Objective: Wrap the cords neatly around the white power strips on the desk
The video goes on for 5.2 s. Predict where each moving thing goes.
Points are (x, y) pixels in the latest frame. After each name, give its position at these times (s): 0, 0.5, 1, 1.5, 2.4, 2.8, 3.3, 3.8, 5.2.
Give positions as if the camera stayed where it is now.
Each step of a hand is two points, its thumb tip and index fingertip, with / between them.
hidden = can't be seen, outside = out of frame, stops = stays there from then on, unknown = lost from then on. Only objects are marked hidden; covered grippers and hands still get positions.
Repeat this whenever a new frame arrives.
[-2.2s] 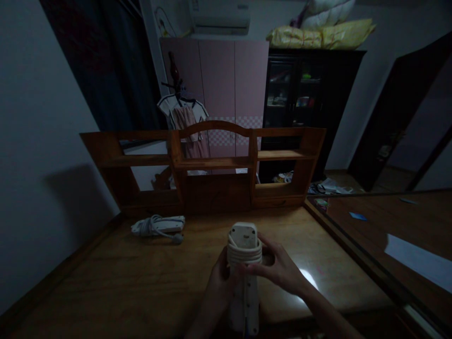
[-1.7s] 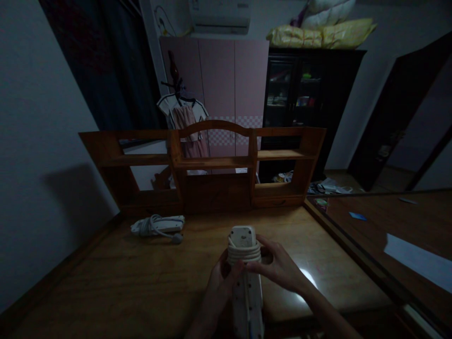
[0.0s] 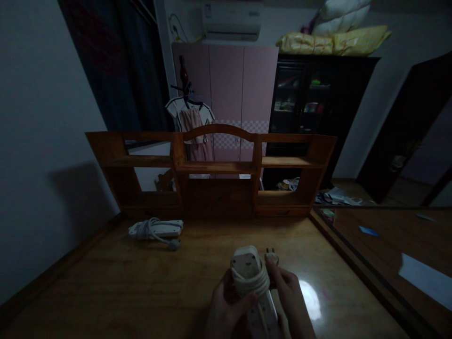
cream-white power strip with cream cord: (257, 299) (251, 297) (254, 296) (258, 294) (258, 296) (263, 304) (269, 312) (279, 321) (272, 310)
left hand: (254, 294)/(246, 269) (241, 280)/(245, 270) (246, 279)/(249, 269) (255, 280)/(250, 266) (247, 269)/(252, 263) (253, 274)/(257, 271) (263, 297)/(261, 279) (280, 307)/(270, 283) (263, 287)/(259, 274)
right hand: (272, 262)/(262, 280) (267, 280)/(261, 283) (258, 288)/(258, 278) (263, 283)/(261, 274) (262, 281)/(262, 267) (267, 282)/(264, 275) (273, 290)/(269, 283) (281, 291)/(275, 284) (273, 287)/(272, 274)

